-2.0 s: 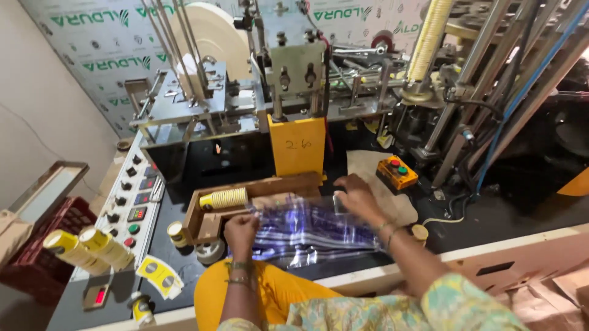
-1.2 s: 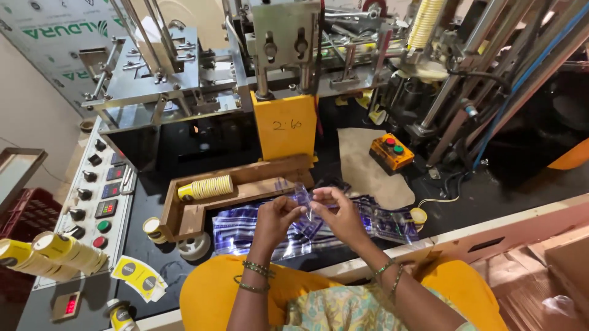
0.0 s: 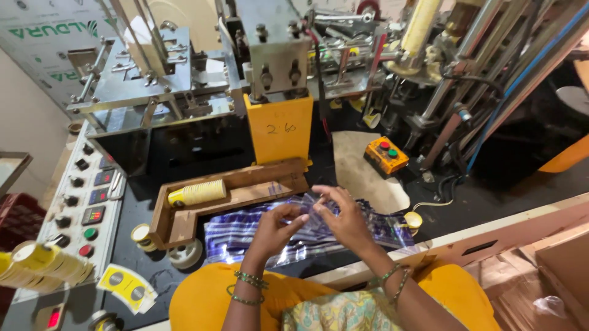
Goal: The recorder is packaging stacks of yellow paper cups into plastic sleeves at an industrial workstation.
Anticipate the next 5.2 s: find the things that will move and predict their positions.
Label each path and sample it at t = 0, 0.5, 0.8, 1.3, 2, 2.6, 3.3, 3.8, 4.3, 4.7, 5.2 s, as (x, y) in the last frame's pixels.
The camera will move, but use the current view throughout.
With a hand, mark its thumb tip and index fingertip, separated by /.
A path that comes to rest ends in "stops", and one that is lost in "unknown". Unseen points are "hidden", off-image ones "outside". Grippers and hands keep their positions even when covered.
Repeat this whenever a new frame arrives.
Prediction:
clear plastic sleeve with purple print: (313, 210) (313, 207) (315, 211) (313, 213) (311, 209) (315, 215) (331, 209) (334, 203) (333, 210) (313, 227) (298, 221)
long stack of yellow paper cups: (421, 25) (421, 25) (421, 25) (421, 25) hidden hidden (421, 14) outside (359, 62) (289, 147) (252, 169)
left hand: (306, 218)/(301, 216) (303, 216)/(302, 217) (305, 222)/(304, 218) (307, 216)/(295, 223) (310, 219)/(297, 220) (273, 189)/(274, 190) (277, 181)/(280, 182) (281, 182)/(283, 184) (282, 188)/(282, 191) (284, 218)/(283, 221) (271, 210)/(272, 213)
right hand: (316, 208)/(316, 191) (316, 202)/(315, 194) (316, 201)/(314, 195) (318, 204)/(317, 197) (320, 203)/(327, 203) (292, 243)/(301, 246) (410, 29)/(450, 1) outside unknown

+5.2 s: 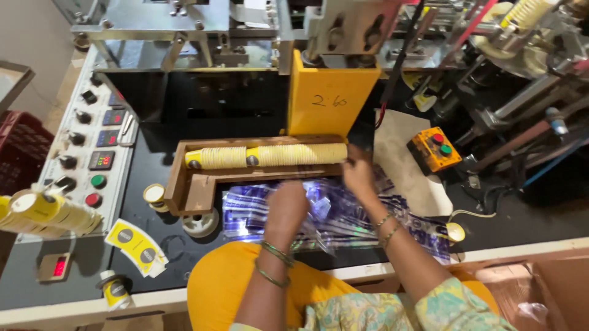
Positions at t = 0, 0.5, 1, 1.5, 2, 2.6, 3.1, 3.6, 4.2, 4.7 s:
clear plastic sleeve with purple print: (327, 213) (329, 205) (326, 208) (276, 199) (291, 218) (400, 241) (414, 238) (356, 296) (449, 259) (442, 309)
long stack of yellow paper cups: (296, 154) (265, 150) (256, 151) (254, 151) (335, 233) outside outside outside outside outside
short stack of yellow paper cups: hidden hidden (321, 153) (335, 151) (330, 159) stops
left hand: (298, 195)/(298, 198) (297, 189)/(291, 189) (297, 191)/(299, 180) (207, 164)/(204, 163) (268, 195)/(272, 190) (399, 212)/(400, 195) (425, 301)/(435, 296) outside (502, 329)/(501, 262) (453, 293)/(448, 265)
right hand: (344, 159)/(349, 147) (316, 164)/(317, 142) (319, 163)/(321, 139) (304, 165)/(311, 155) (362, 247)/(355, 219) outside/(438, 238) (414, 305)/(392, 281) unknown

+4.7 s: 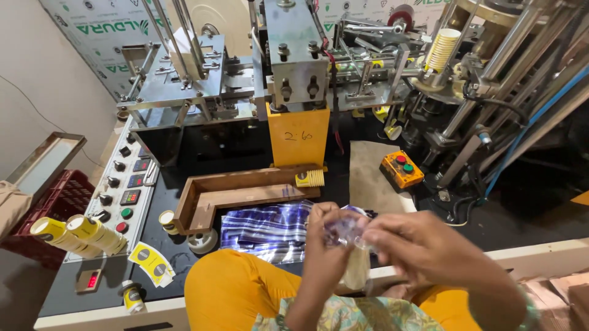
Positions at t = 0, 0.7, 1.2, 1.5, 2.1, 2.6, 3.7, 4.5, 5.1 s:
clear plastic sleeve with purple print: (348, 244) (341, 217) (360, 273) (362, 292) (369, 299) (360, 299) (302, 256) outside outside
long stack of yellow paper cups: (352, 257) (342, 231) (358, 275) (363, 295) (370, 302) (360, 304) (302, 262) outside outside
left hand: (360, 237)/(357, 219) (331, 221)/(330, 217) (361, 239)/(356, 231) (341, 226)/(338, 223) (350, 242)/(346, 244) (360, 259)/(356, 256) (332, 319)/(309, 284) outside (242, 242)/(235, 229)
right hand: (374, 236)/(368, 246) (347, 237)/(346, 229) (365, 223)/(361, 212) (353, 231)/(352, 223) (363, 238)/(354, 227) (371, 254)/(366, 241) (326, 166)/(327, 160) (329, 204)/(329, 195) (349, 236)/(349, 228)

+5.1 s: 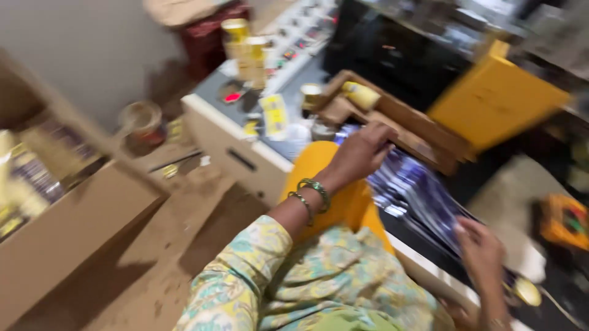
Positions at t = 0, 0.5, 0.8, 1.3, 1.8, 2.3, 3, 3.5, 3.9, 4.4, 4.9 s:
clear plastic sleeve with purple print: hidden (430, 207) (453, 201) (466, 161) (442, 130) (426, 106) (323, 119) (355, 112) (348, 115) (465, 149) (470, 121)
left hand: (387, 149)/(391, 133) (413, 202)/(424, 198) (441, 194)/(445, 193) (429, 129)/(432, 121) (409, 91)/(405, 93) (388, 56)/(386, 55) (282, 71)/(280, 72) (301, 46)/(307, 54) (281, 50)/(291, 46) (505, 91)/(512, 74) (473, 83)/(470, 95)
right hand: (459, 226)/(462, 219) (438, 224)/(448, 215) (451, 220)/(464, 211) (534, 219)/(535, 214) (521, 226)/(525, 210) (454, 217)/(478, 210) (451, 217)/(472, 211) (455, 208)/(472, 192) (431, 187)/(421, 184) (507, 170)/(501, 169) outside

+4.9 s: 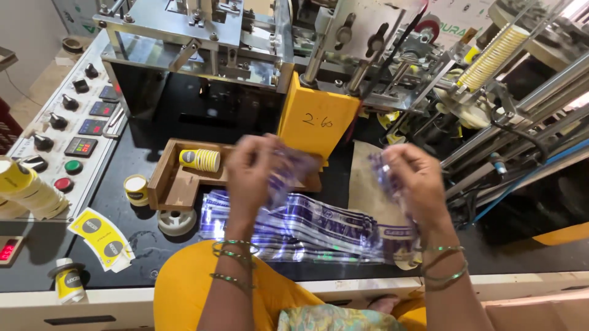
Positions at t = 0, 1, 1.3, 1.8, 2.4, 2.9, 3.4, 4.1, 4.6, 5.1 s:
clear plastic sleeve with purple print: (290, 170) (184, 147) (301, 164) (432, 162) (343, 204) (357, 191) (355, 195) (362, 207) (340, 198) (337, 196)
clear plastic sleeve with purple print: (396, 207) (324, 232) (329, 251) stops
left hand: (271, 141)/(276, 150) (154, 137)/(163, 139) (302, 156)/(292, 135) (309, 197)/(308, 194) (328, 187)/(317, 192) (340, 175)/(332, 180) (346, 186)/(333, 192) (347, 190)/(332, 199) (347, 203)/(334, 200) (346, 210)/(329, 206)
right hand: (389, 155)/(382, 158) (288, 179)/(285, 169) (317, 164)/(310, 152) (547, 134)/(553, 132) (352, 205)/(353, 174) (363, 164)/(360, 168) (361, 170)/(359, 173) (364, 177)/(365, 173) (348, 199)/(349, 191) (344, 200)/(352, 187)

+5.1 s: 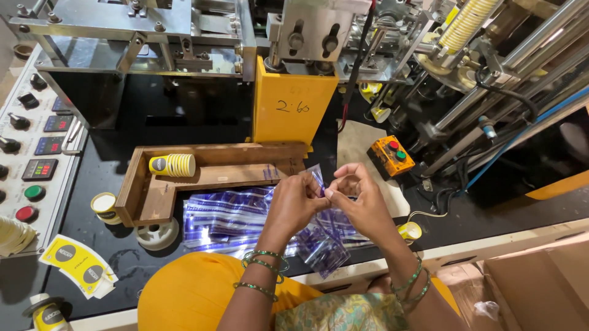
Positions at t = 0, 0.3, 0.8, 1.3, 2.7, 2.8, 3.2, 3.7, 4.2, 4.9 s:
clear plastic sleeve with purple print: (320, 188) (318, 189) (324, 183) (334, 186) (326, 180) (327, 181) (341, 174) (339, 187) (339, 194) (321, 202)
left hand: (332, 202)/(313, 200) (335, 205)/(319, 200) (332, 202)/(315, 200) (337, 195)/(316, 198) (314, 171)/(309, 177) (314, 168)/(311, 173) (343, 183)/(329, 155) (330, 185)/(332, 159) (339, 182)/(339, 178) (316, 170)/(312, 177)
right hand: (328, 192)/(336, 175) (327, 191)/(336, 174) (335, 190)/(345, 175) (342, 189)/(349, 176) (330, 200)/(338, 207) (332, 194)/(340, 196) (347, 176)/(353, 163) (349, 178)/(349, 168) (344, 181)/(343, 182) (451, 31)/(501, 4)

